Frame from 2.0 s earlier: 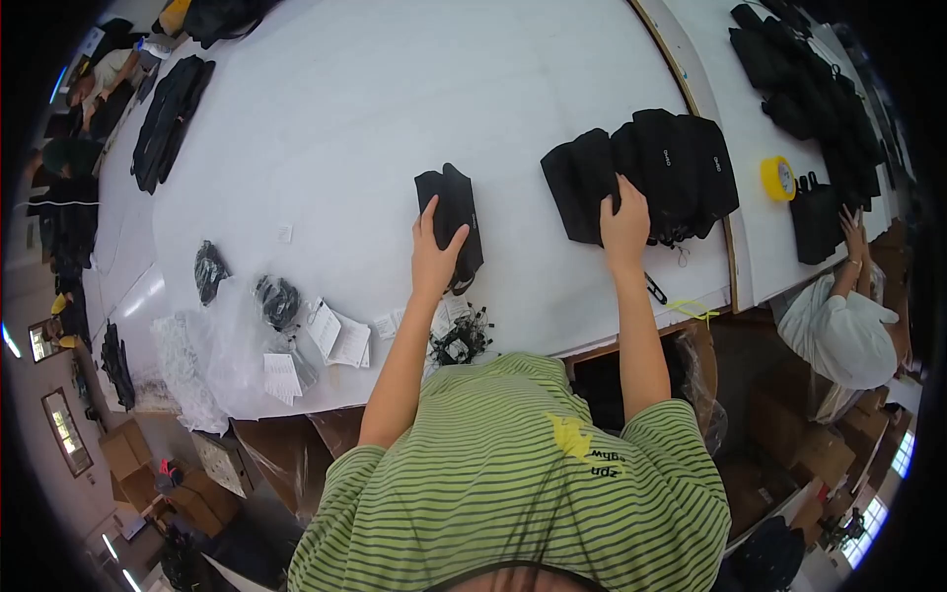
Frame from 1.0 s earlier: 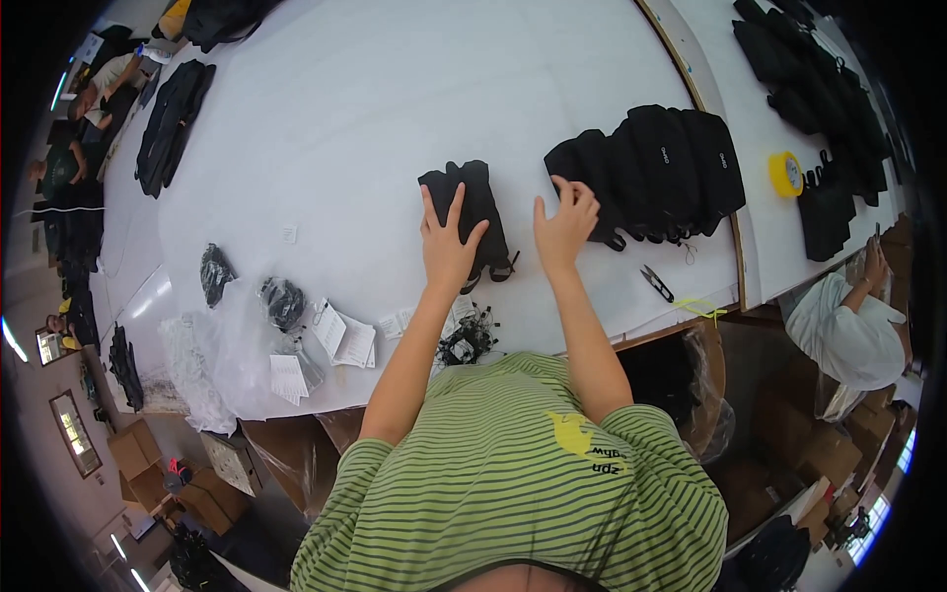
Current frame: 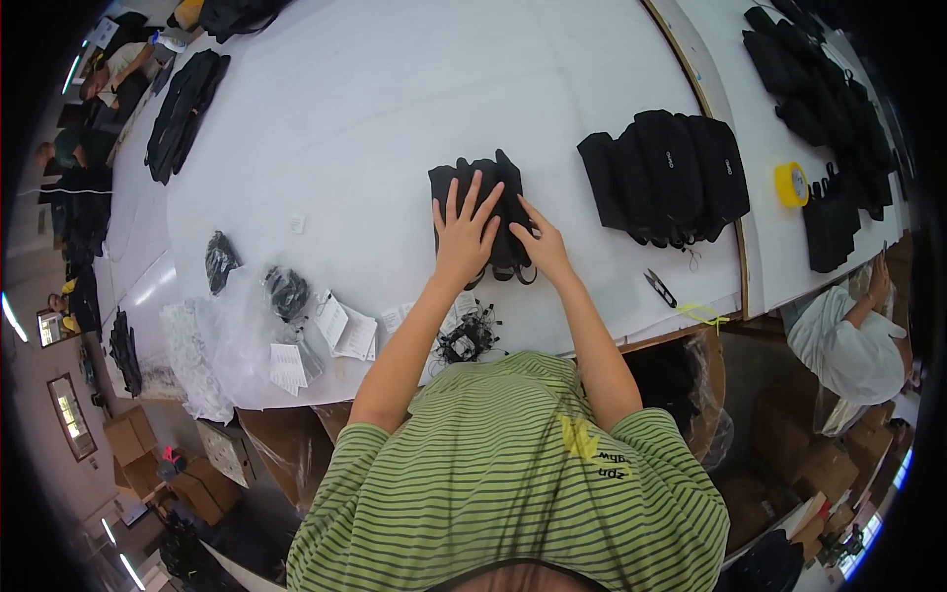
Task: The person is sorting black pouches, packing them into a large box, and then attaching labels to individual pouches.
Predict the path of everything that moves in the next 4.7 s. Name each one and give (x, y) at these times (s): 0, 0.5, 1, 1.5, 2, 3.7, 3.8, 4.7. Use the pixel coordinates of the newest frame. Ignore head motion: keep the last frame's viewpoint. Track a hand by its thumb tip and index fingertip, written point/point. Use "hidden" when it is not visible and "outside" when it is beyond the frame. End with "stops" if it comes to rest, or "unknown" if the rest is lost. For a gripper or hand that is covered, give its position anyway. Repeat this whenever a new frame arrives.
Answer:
row of black pouches: (475, 216) (480, 214) (488, 210) (492, 208) (495, 206) (451, 214) (453, 214) hidden
black pouch: (599, 179) (602, 169) (527, 196) (531, 196) hidden hidden hidden hidden
black pouch: (667, 164) (667, 164) (667, 164) (664, 164) (556, 190) hidden hidden hidden
black pouch: hidden hidden hidden hidden (626, 175) (542, 174) (525, 180) hidden
left hand: (498, 220)/(501, 187) (512, 227)/(520, 202) (524, 227)/(531, 198) (522, 228)/(528, 201) unknown
right hand: (511, 221)/(519, 195) (606, 202)/(613, 170) (538, 205)/(543, 186) (666, 189)/(691, 154) (568, 202)/(568, 186) (559, 206)/(572, 173) (536, 205)/(548, 177) (629, 191)/(636, 164)

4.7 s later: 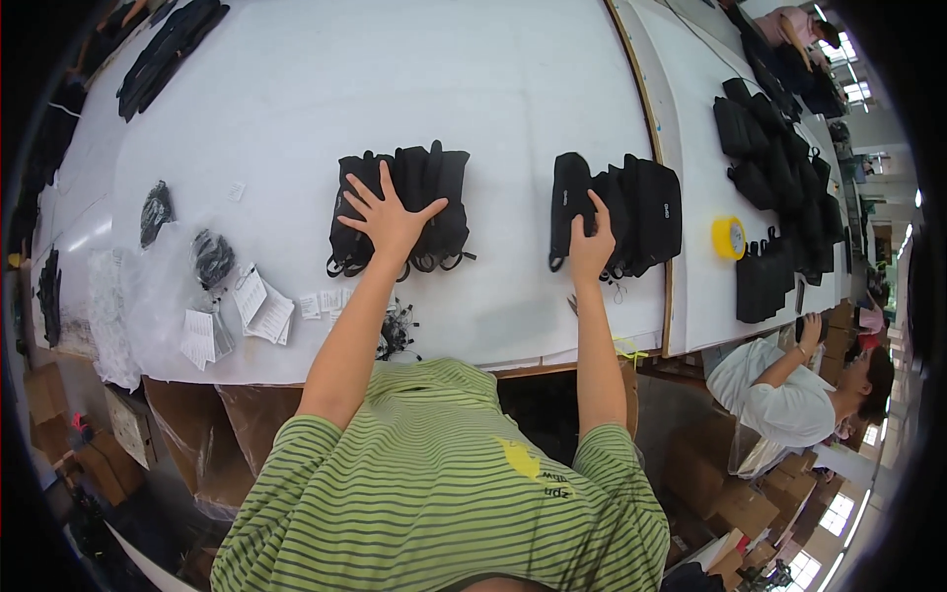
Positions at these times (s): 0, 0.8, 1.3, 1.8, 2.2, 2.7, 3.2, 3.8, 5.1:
row of black pouches: hidden (412, 207) (416, 206) (420, 206) (423, 206) (427, 206) stops
black pouch: (570, 203) (479, 201) (474, 193) (476, 195) (478, 197) (480, 199) (479, 199) (478, 198) hidden
black pouch: (658, 212) (658, 212) (658, 212) (660, 212) (553, 187) (507, 196) (514, 201) (514, 201) hidden
black pouch: hidden hidden hidden hidden hidden (608, 219) (613, 213) (549, 200) (518, 200)
right hand: (575, 222)/(588, 198) (471, 222)/(489, 189) (459, 222)/(473, 192) (653, 238)/(686, 228) (553, 208)/(577, 189) (501, 192)/(518, 187) (595, 227)/(613, 198) (566, 223)/(557, 214) (491, 204)/(512, 194)

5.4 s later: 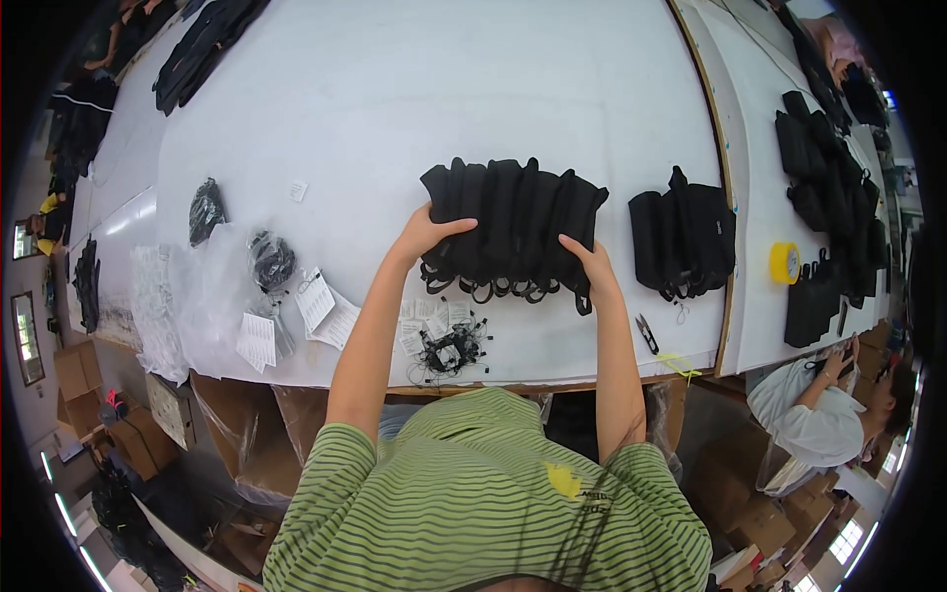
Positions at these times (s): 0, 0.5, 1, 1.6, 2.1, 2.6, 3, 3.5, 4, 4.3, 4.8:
row of black pouches: (512, 226) (314, 267) (251, 441) (335, 417) (329, 421) (328, 416) (331, 411) (324, 413) (324, 413) hidden hidden
left hand: (475, 222)/(456, 207) (276, 333)/(262, 292) (256, 464)/(261, 458) (336, 432)/(336, 439) (330, 403)/(318, 402) (320, 423)/(315, 428) (324, 428)/(325, 431) (308, 425)/(307, 425) (276, 452)/(280, 449) (347, 458)/(356, 457) (503, 436)/(505, 439)
right hand: (562, 236)/(562, 234) (389, 277)/(410, 243) (244, 428)/(245, 410) (332, 401)/(326, 383) (321, 399)/(318, 387) (321, 396)/(316, 383) (323, 395)/(318, 382) (322, 392)/(319, 379) (260, 424)/(259, 422) (301, 442)/(299, 440) (605, 449)/(606, 440)

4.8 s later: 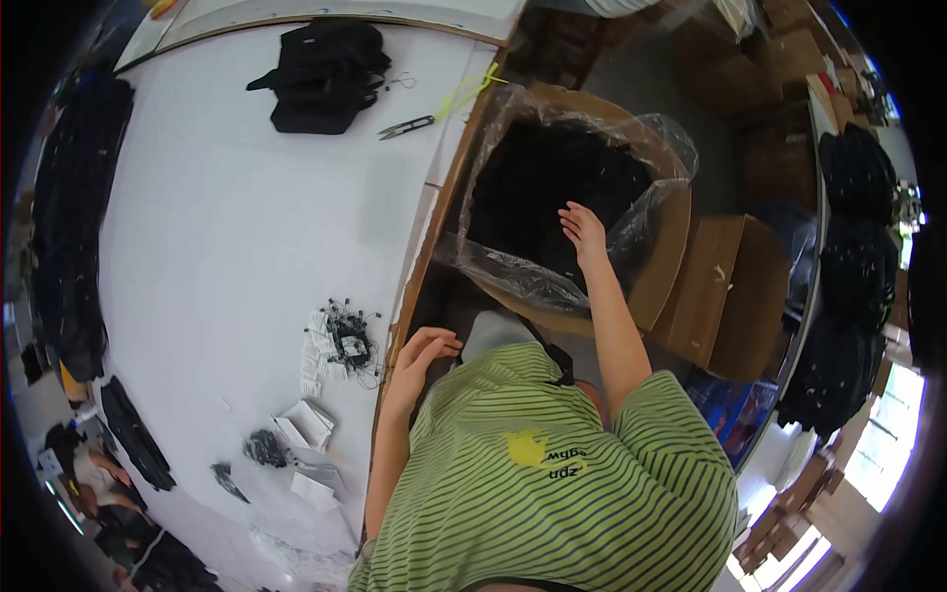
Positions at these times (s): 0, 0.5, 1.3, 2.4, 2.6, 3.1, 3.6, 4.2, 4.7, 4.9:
bunch of loose black pouches: hidden hidden (550, 236) (198, 359) (234, 368) (239, 362) stops
left hand: (442, 338)/(454, 336) (506, 237)/(483, 239) (546, 244)/(534, 242) (212, 373)/(215, 376) (223, 381)/(225, 378) (299, 424)/(279, 429) (294, 427)/(281, 434) (298, 459)/(301, 468) (316, 452)/(320, 459) (318, 451)/(316, 454)
right hand: (569, 211)/(561, 205) (547, 261)/(584, 253) (547, 262)/(562, 258) (234, 372)/(196, 360) (244, 374)/(213, 363) (339, 338)/(338, 330) (349, 354)/(350, 351) (395, 367)/(392, 358) (376, 376)/(370, 369) (376, 368)/(369, 367)

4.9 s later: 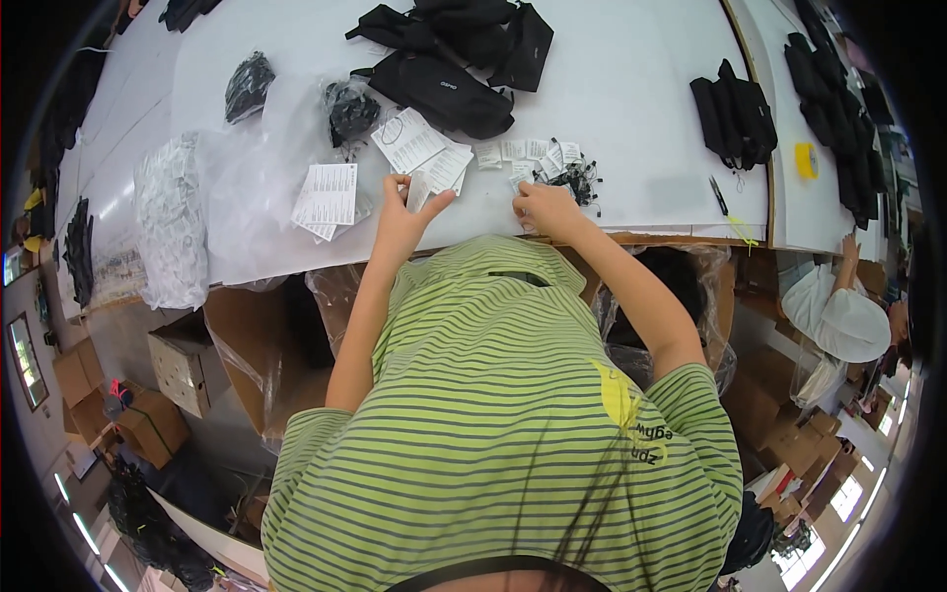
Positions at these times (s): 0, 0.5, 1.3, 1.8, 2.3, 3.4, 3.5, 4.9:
black and white hang tag: (419, 191) (431, 188) (448, 193) (445, 197) (455, 192) (536, 137) (539, 139) (530, 243)
thin black tag string: hidden (535, 192) (509, 168) (475, 182) (485, 173) (550, 153) (553, 155) (537, 216)
black pouch: (527, 47) (527, 47) (527, 47) (527, 47) (527, 47) (517, 65) (519, 66) (537, 200)
left hand: (448, 190)/(411, 184) (452, 199)/(437, 179) (466, 194)/(458, 186) (462, 193)/(448, 184) (470, 188)/(458, 181) (509, 106)/(502, 95) (514, 112)/(509, 100) (508, 218)/(507, 210)
right hand: (523, 218)/(523, 210) (534, 201)/(539, 198) (510, 174)/(515, 177) (482, 184)/(490, 183) (483, 178)/(492, 174) (547, 148)/(545, 153) (549, 148)/(547, 153) (577, 206)/(579, 213)

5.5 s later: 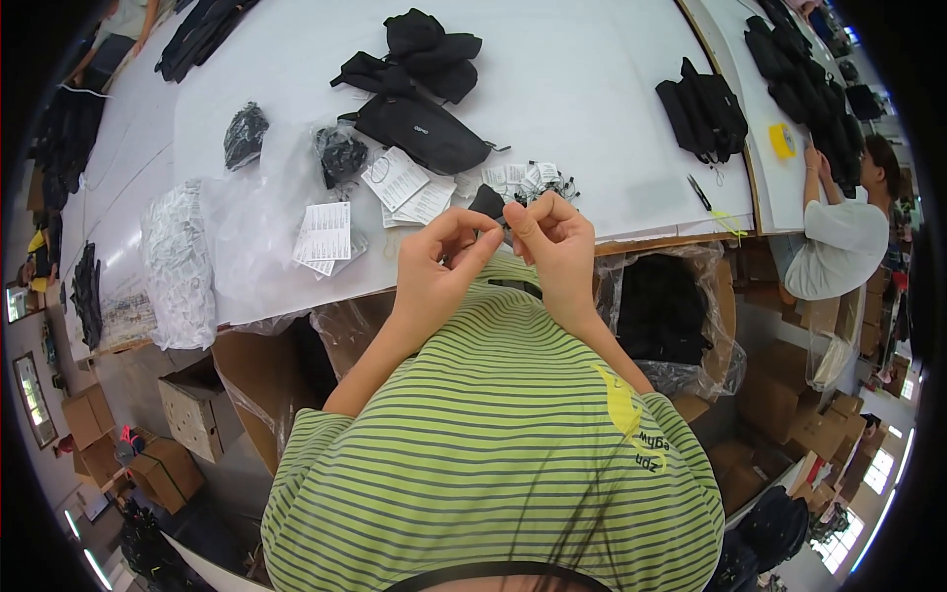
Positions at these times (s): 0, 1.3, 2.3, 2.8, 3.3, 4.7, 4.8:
black pouch: (487, 206) (479, 223) (494, 254) (503, 237) (489, 220) (479, 222) (481, 221)
left hand: (494, 237)/(490, 236) (471, 252)/(470, 227) (474, 281)/(474, 259) (468, 268)/(461, 250) (454, 260)/(446, 244) (450, 261)/(440, 255) (450, 260)/(439, 255)
right hand: (506, 208)/(526, 232) (524, 223)/(524, 216) (520, 245)/(520, 249) (653, 206)/(642, 203) (651, 225)/(670, 227) (640, 234)/(683, 254) (640, 234)/(683, 255)

